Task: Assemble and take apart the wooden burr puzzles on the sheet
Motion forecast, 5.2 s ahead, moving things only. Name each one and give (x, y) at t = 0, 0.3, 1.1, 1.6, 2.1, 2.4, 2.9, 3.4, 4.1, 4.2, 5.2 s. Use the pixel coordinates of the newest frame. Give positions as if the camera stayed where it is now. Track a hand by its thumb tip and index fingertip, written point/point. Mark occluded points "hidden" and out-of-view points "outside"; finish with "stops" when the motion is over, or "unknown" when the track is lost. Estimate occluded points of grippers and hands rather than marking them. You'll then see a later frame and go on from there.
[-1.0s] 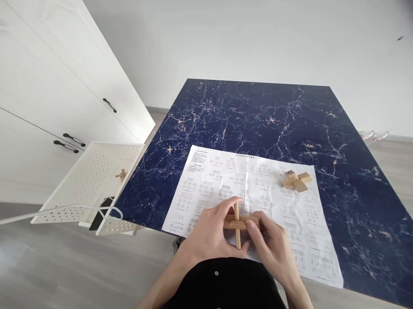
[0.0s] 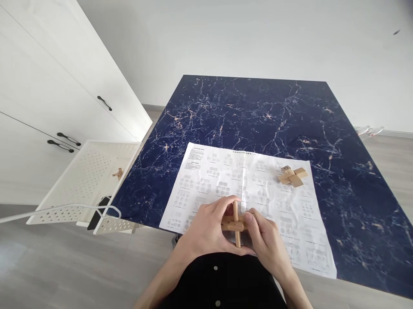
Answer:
flat C-notched wooden piece: (233, 227) (236, 222) (236, 223) (239, 221) (239, 226) (235, 235) (236, 233) (233, 215) (218, 196) (204, 181) (187, 155)
flat slotted wooden piece: (237, 224) (237, 220) (237, 221) (240, 215) (237, 214) (233, 205) (235, 200) (228, 187) (231, 165) (233, 166) (226, 171)
flat notched wooden piece: (243, 220) (243, 215) (231, 216) (234, 210) (231, 211) (229, 207) (230, 201) (224, 187) (226, 164) (227, 165) (221, 168)
left hand: (254, 254)/(243, 204) (255, 252)/(242, 200) (253, 248)/(244, 200) (252, 245)/(253, 212) (252, 247)/(249, 219) (239, 228)/(245, 226) (241, 227)/(245, 224) (237, 210)/(244, 207) (226, 199)/(225, 201) (208, 177)/(209, 184) (229, 191)/(232, 155)
right hand: (245, 213)/(250, 234) (248, 212)/(252, 234) (243, 213)/(246, 232) (252, 209)/(250, 233) (249, 210)/(247, 231) (246, 207)/(241, 222) (246, 202)/(242, 219) (239, 182)/(238, 202) (242, 159)/(238, 178) (244, 160)/(240, 180) (235, 163)/(235, 184)

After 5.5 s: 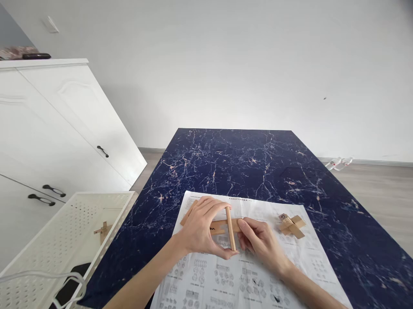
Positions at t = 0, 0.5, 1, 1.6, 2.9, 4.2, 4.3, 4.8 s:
flat slotted wooden piece: (230, 228) (226, 226) (223, 225) (204, 212) (209, 208) (203, 205) stops
flat notched wooden piece: (225, 227) (232, 222) (229, 221) (230, 227) hidden (211, 206) stops
chunky wooden burr puzzle: (292, 226) (292, 226) (292, 226) (292, 226) (291, 225) (228, 228) stops
left hand: (237, 255)/(233, 211) (231, 250)/(229, 209) (227, 249)/(227, 210) (204, 228)/(214, 197) (216, 211)/(216, 200) (233, 246)/(235, 216) (234, 248)/(236, 218) (237, 247)/(237, 222)
right hand: (238, 219)/(243, 245) (244, 216)/(249, 240) (242, 217)/(247, 240) (240, 220)/(255, 237) (283, 230)/(282, 218) (239, 230)/(242, 238) (239, 230)/(242, 238) (237, 230)/(248, 243)

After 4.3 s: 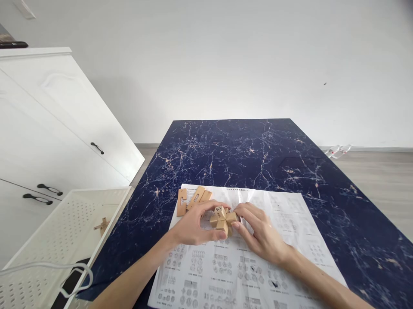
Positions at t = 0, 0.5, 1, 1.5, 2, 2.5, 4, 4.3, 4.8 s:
chunky wooden burr puzzle: (223, 220) (224, 221) (223, 219) (222, 219) (222, 214) (225, 211) (224, 224) stops
left hand: (229, 238)/(231, 208) (233, 237)/(233, 212) (237, 239)/(231, 206) (235, 242)/(229, 207) (234, 235)/(231, 201) (230, 235)/(226, 189) (232, 243)/(231, 215) (236, 245)/(231, 215) (240, 246)/(229, 209)
right hand: (234, 220)/(238, 228) (232, 221)/(243, 232) (230, 213)/(238, 231) (230, 216)/(239, 231) (241, 207)/(244, 230) (233, 213)/(230, 215) (234, 229)/(236, 233) (233, 228)/(240, 235) (234, 217)/(250, 233)

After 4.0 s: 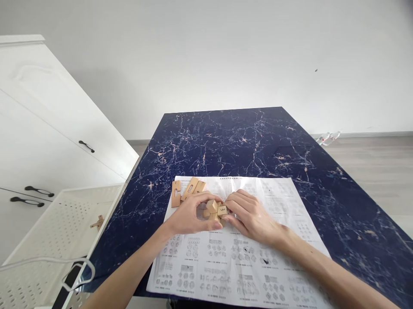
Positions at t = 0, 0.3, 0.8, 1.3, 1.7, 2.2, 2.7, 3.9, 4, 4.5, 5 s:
chunky wooden burr puzzle: (216, 211) (216, 210) (216, 210) (217, 210) (215, 208) (211, 214) (219, 218) (226, 239) (225, 237) (221, 224) (219, 214)
left hand: (224, 228)/(223, 203) (227, 230)/(223, 203) (231, 230)/(220, 197) (229, 223)/(221, 195) (230, 226)/(220, 194) (229, 237)/(220, 197) (234, 242)/(229, 201) (238, 270)/(244, 222) (238, 267)/(242, 220) (236, 256)/(236, 211) (235, 245)/(230, 201)
right hand: (224, 215)/(227, 219) (223, 214)/(232, 221) (225, 204)/(241, 218) (224, 202)/(239, 217) (224, 202)/(238, 217) (220, 207)/(234, 221) (223, 219)/(226, 234) (227, 237)/(232, 245) (225, 236)/(231, 244) (223, 230)/(225, 238) (219, 223)/(220, 229)

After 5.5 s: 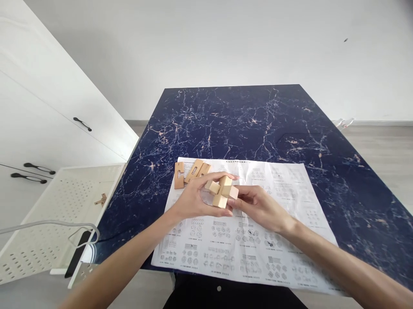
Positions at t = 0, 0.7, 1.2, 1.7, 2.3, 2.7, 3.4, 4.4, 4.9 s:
chunky wooden burr puzzle: (222, 191) (223, 190) (223, 189) (225, 189) (225, 191) (223, 192) (223, 197) (221, 183) (227, 189)
left hand: (236, 221)/(237, 180) (230, 207)/(229, 180) (230, 206)/(230, 178) (234, 204)/(234, 178) (234, 208)/(233, 179) (232, 213)/(230, 183) (234, 220)/(234, 189) (223, 201)/(234, 172) (231, 213)/(238, 176)
right hand: (222, 199)/(225, 210) (230, 189)/(231, 198) (229, 189)/(232, 198) (232, 184)/(246, 198) (232, 189)/(244, 202) (230, 191)/(240, 203) (232, 206)/(234, 204) (226, 199)/(232, 194) (235, 197)/(238, 203)

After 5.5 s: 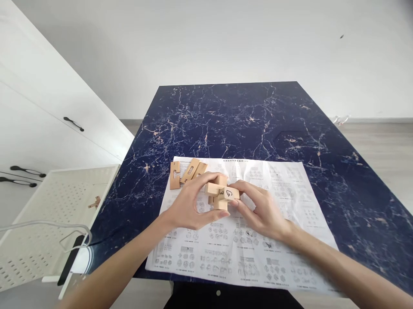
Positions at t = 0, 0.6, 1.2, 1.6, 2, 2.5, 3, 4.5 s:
chunky wooden burr puzzle: (221, 192) (226, 197) (211, 180) (220, 190) (220, 190) (206, 173) (207, 177) (195, 176)
left hand: (232, 217)/(227, 178) (231, 216)/(232, 181) (220, 190)/(211, 162) (229, 205)/(225, 176) (235, 212)/(227, 172) (216, 181)/(207, 161) (201, 168)/(208, 159) (225, 218)/(222, 228)
right hand: (231, 200)/(225, 195) (234, 202)/(234, 199) (231, 183)/(229, 175) (228, 193)/(223, 193) (227, 194)/(228, 202) (231, 176)/(228, 177) (227, 188)/(217, 190) (227, 181)/(227, 194)

